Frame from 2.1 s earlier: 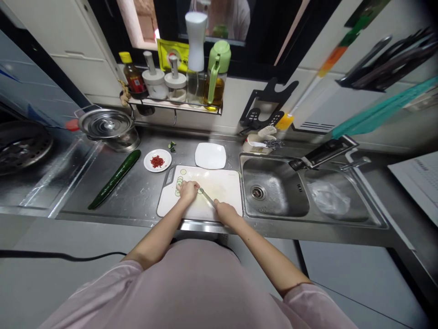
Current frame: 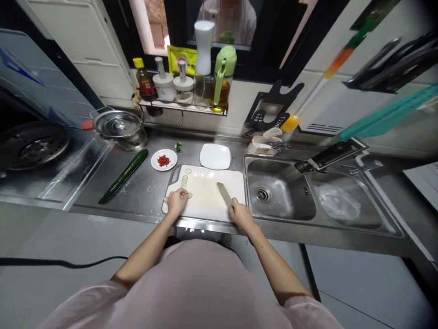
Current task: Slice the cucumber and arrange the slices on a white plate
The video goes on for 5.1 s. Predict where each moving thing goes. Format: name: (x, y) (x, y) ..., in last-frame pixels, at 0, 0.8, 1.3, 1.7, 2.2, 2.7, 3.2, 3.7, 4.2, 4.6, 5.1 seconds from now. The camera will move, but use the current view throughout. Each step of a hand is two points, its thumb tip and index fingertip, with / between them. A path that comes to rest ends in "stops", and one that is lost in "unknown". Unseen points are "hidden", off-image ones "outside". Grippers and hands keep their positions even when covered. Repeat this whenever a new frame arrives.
cleaver with black handle: (226, 196) (225, 196) (226, 196) (226, 196) (216, 200) (216, 199) (214, 197) (212, 195) (212, 195) (215, 199) (234, 198)
thin cucumber slice: (188, 171) (188, 171) (188, 170) (202, 182) (203, 187) stops
left hand: (187, 194)/(188, 194) (184, 182)/(183, 179) (187, 172)/(187, 169) (197, 181)/(199, 178) (200, 183)/(201, 185) (199, 183)/(201, 185) (200, 183)/(201, 185) (199, 184)/(202, 185) (200, 183)/(202, 185) (200, 183)/(202, 185) (204, 187)/(203, 187)
right hand: (232, 207)/(232, 204) (232, 206)/(232, 203) (233, 207)/(232, 205) (233, 207)/(232, 204) (225, 210)/(223, 206) (226, 209)/(223, 206) (225, 209)/(220, 205) (223, 205)/(218, 202) (222, 204)/(217, 201) (226, 211)/(221, 206) (235, 202)/(235, 199)

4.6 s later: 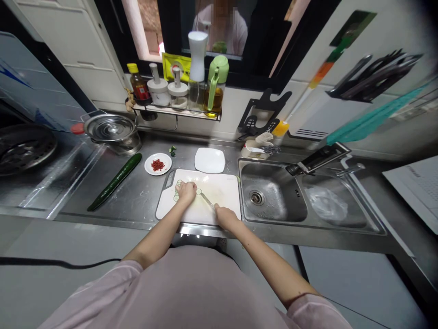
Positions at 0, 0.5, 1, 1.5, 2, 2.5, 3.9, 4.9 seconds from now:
cleaver with black handle: (209, 203) (229, 201) (232, 194) (231, 190) stops
white square plate: (209, 161) (209, 161) (209, 161) (209, 161) (209, 161) (209, 161) (210, 165) (206, 190)
thin cucumber slice: (198, 191) (199, 192) (180, 200) (177, 199) hidden hidden hidden (177, 192)
left hand: (194, 187)/(196, 189) (198, 191)/(197, 191) (178, 198)/(177, 198) (174, 198)/(174, 195) (190, 185)/(191, 182) (193, 168)/(191, 165) (191, 173)/(193, 170) (185, 199)/(187, 195)
right hand: (221, 214)/(216, 210) (229, 205)/(230, 202) (231, 195)/(232, 194) (233, 193)/(239, 190) (232, 194)/(239, 193) (232, 175)/(235, 172) (226, 174)/(225, 170) (224, 200)/(222, 196)

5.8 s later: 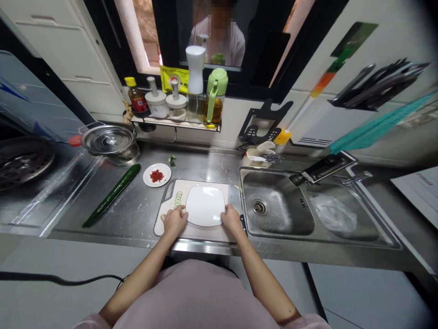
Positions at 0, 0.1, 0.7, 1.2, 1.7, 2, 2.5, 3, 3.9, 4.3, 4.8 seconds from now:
thin cucumber slice: hidden hidden (175, 213) (196, 203) (199, 198) (200, 199) (202, 199) (204, 199) (205, 190) stops
left hand: (185, 213)/(185, 208) (180, 211)/(180, 207) (175, 215)/(172, 214) (195, 201)/(193, 198) (196, 192)/(198, 202) (201, 196)/(201, 200) (204, 201)/(201, 199) (206, 200)/(202, 200) (203, 190)/(202, 188) stops
right hand: (225, 213)/(225, 208) (225, 211)/(227, 206) (224, 214)/(226, 204) (202, 199)/(199, 199) (204, 196)/(201, 198) (203, 199)/(201, 199) (204, 202)/(204, 204) (206, 202)/(204, 204) (208, 192)/(208, 192) stops

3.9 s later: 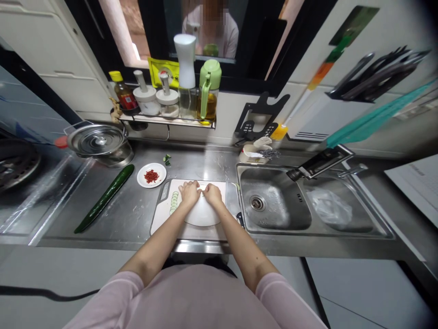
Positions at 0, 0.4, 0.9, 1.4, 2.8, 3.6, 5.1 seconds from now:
thin cucumber slice: hidden hidden hidden hidden hidden (173, 210) (188, 204)
left hand: (200, 188)/(199, 187) (200, 189)/(202, 187) (200, 189)/(202, 187) (200, 189)/(202, 187) (167, 214)/(166, 210) (172, 211)/(171, 211) (184, 199)/(184, 199)
right hand: (205, 191)/(205, 191) (205, 191)/(204, 191) (205, 191)/(205, 189) (205, 193)/(202, 191) (220, 200)/(218, 198) (210, 205)/(209, 205) (191, 202)/(189, 203)

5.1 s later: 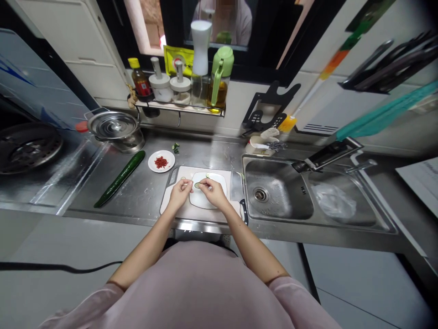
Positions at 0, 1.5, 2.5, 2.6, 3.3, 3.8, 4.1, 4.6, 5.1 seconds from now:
thin cucumber slice: (197, 186) (206, 187) (210, 177) stops
left hand: (194, 181)/(193, 182) (206, 185)/(204, 183) (206, 177)/(207, 176) stops
right hand: (199, 184)/(198, 185) (207, 185)/(209, 190) (213, 176)/(212, 177) (213, 177)/(212, 177) (213, 175)/(215, 175) (214, 176)/(216, 175) (215, 177)/(215, 176) (223, 172)/(223, 175) (224, 177)/(223, 179)

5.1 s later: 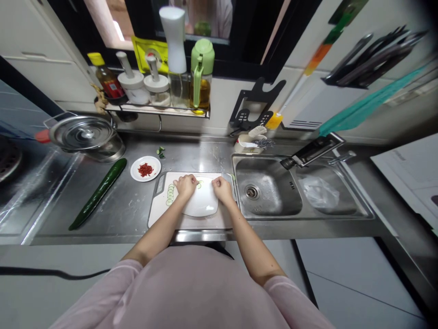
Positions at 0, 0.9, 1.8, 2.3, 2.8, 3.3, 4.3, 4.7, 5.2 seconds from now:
thin cucumber slice: (169, 202) (169, 202) (169, 202) (169, 202) (169, 202) (169, 203) (195, 199) stops
left hand: (196, 180)/(195, 181) (196, 180)/(195, 182) (192, 177)/(192, 178) (163, 195)/(162, 194) (166, 204)/(163, 203) (171, 201)/(169, 202) (194, 193)/(196, 201) (194, 196)/(193, 199) (198, 197)/(195, 197)
right hand: (213, 181)/(213, 183) (213, 182)/(214, 185) (217, 185)/(217, 189) (217, 193)/(218, 197) (214, 199)/(215, 202) (211, 201)/(212, 204) (198, 198)/(196, 198) (198, 197)/(196, 199) (200, 198)/(200, 200)

